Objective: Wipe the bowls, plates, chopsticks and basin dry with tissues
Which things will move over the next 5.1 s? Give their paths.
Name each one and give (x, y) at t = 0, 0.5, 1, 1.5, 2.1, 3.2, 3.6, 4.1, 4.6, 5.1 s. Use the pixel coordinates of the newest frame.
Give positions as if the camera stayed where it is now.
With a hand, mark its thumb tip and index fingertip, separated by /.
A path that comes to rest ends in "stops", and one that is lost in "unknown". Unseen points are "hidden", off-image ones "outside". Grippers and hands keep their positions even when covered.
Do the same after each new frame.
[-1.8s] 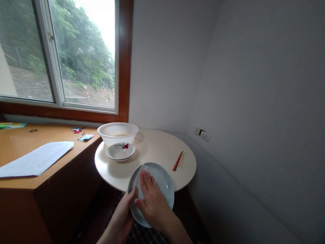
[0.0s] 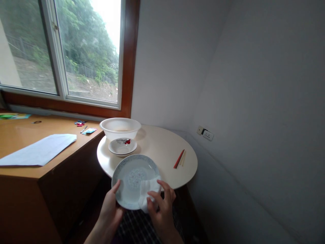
pale blue patterned plate: (136, 181) (135, 180) (140, 184) (148, 177) (146, 174) (141, 173) (140, 177) (141, 192) (147, 207) (149, 191)
white tissue: (149, 192) (150, 189) (147, 200) (156, 192) (159, 185) (158, 184) (161, 182) (160, 178) (141, 181) (166, 151)
left hand: (122, 181)/(128, 176) (121, 182)/(122, 173) (125, 178)/(129, 173) (139, 187)/(139, 176) (135, 184)/(137, 176) (130, 189)/(122, 173) (128, 188)/(122, 170) (130, 183)/(129, 169) (138, 192)/(143, 175) (137, 179)/(136, 170)
right hand: (151, 198)/(149, 196) (149, 191)/(143, 196) (144, 196)/(142, 200) (153, 188)/(147, 188) (154, 182)/(150, 188) (151, 182)/(147, 183) (154, 181)/(149, 182) (157, 178)/(159, 186) (147, 173)/(148, 176) (164, 154)/(165, 157)

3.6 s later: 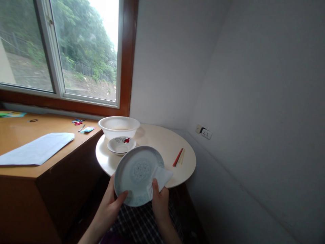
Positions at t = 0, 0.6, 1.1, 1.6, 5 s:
pale blue patterned plate: (139, 175) (141, 190) (146, 204) (149, 189) hidden
white tissue: (160, 180) (159, 176) (141, 179) (166, 149) (156, 144)
left hand: (128, 186)/(121, 168) (129, 181)/(129, 167) (137, 189)/(142, 173) (136, 177)/(136, 168) unknown
right hand: (153, 179)/(148, 180) (157, 176)/(159, 184) (146, 171)/(148, 174) (164, 152)/(164, 155) (153, 144)/(152, 143)

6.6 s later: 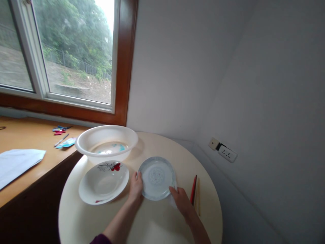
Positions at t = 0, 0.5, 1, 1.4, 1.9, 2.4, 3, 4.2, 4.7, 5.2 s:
pale blue patterned plate: (157, 178) (160, 163) (160, 153) (157, 154) stops
white tissue: (175, 186) (169, 183) (162, 165) (160, 165) (159, 170) (159, 177) (162, 175) (153, 175) (156, 183) (155, 181)
left hand: (142, 170)/(142, 175) (138, 168)/(141, 173) (148, 175)/(147, 180) (148, 175)/(147, 180) (147, 174)/(147, 179) (147, 174)/(146, 179) (148, 173)/(147, 180) (151, 166)/(153, 171) (152, 168)/(153, 173) (152, 169)/(153, 168)
right hand: (169, 186)/(170, 194) (168, 175)/(167, 177) (162, 157)/(162, 159) (159, 158)/(158, 159) (159, 162)/(157, 164) (165, 169)/(160, 168) (168, 171)/(165, 167) (160, 168)/(154, 170) (159, 170)/(157, 172) (157, 173)/(156, 171)

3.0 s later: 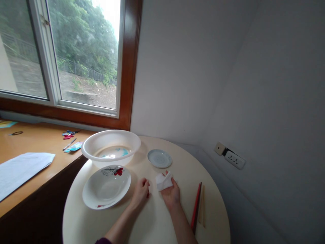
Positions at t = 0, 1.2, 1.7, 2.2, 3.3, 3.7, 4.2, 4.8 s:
white tissue: (164, 181) (155, 180) (157, 190) (157, 187) (160, 179) (160, 176) (155, 179) (153, 182)
left hand: (150, 178)/(149, 186) (153, 172)/(155, 176) (154, 173)/(155, 179) (154, 175)/(155, 174) (150, 177)/(156, 177) (150, 176)/(156, 172) (151, 175)/(156, 170) (152, 173)/(150, 171)
right hand: (170, 176)/(167, 173) (162, 174)/(156, 176) (161, 176)/(159, 178) (160, 179)/(158, 176) (164, 179)/(164, 177) (165, 180)/(169, 185) (166, 179)/(166, 178) (157, 181)/(156, 180)

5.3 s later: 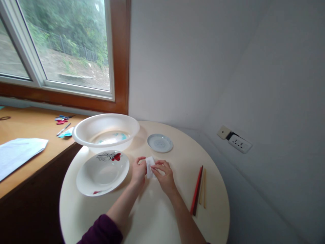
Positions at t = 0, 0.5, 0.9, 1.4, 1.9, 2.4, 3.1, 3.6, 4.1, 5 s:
white tissue: (150, 167) (153, 168) (149, 170) (149, 169) (155, 167) (157, 162) (160, 165) (160, 164) (159, 165) (160, 161)
white bowl with red flower print: (103, 174) (103, 174) (103, 174) (103, 174) (103, 174) (103, 174) (103, 174) (104, 171) (111, 172) (139, 167)
left hand: (149, 160)/(145, 158) (150, 159)/(149, 159) (149, 160)/(148, 159) (150, 158)/(148, 157) (151, 157)/(149, 157) (157, 163)/(156, 161) (157, 194)/(158, 162) (90, 164)/(81, 161) (98, 174)/(99, 170) (126, 172)/(128, 177)
right hand: (152, 169)/(151, 166) (162, 162)/(160, 165) (169, 159)/(170, 169) (163, 165)/(164, 157) (167, 168)/(167, 170) (151, 173)/(158, 155) (162, 162)/(158, 161) (163, 160)/(161, 158) (163, 159)/(161, 157) (156, 163)/(153, 162)

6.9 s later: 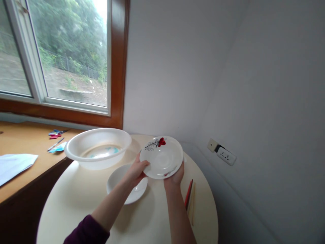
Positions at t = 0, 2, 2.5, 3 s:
white bowl with red flower print: (161, 157) (146, 153) (148, 151) (149, 151)
left hand: (149, 165)/(147, 151) (147, 154)/(150, 149) unknown

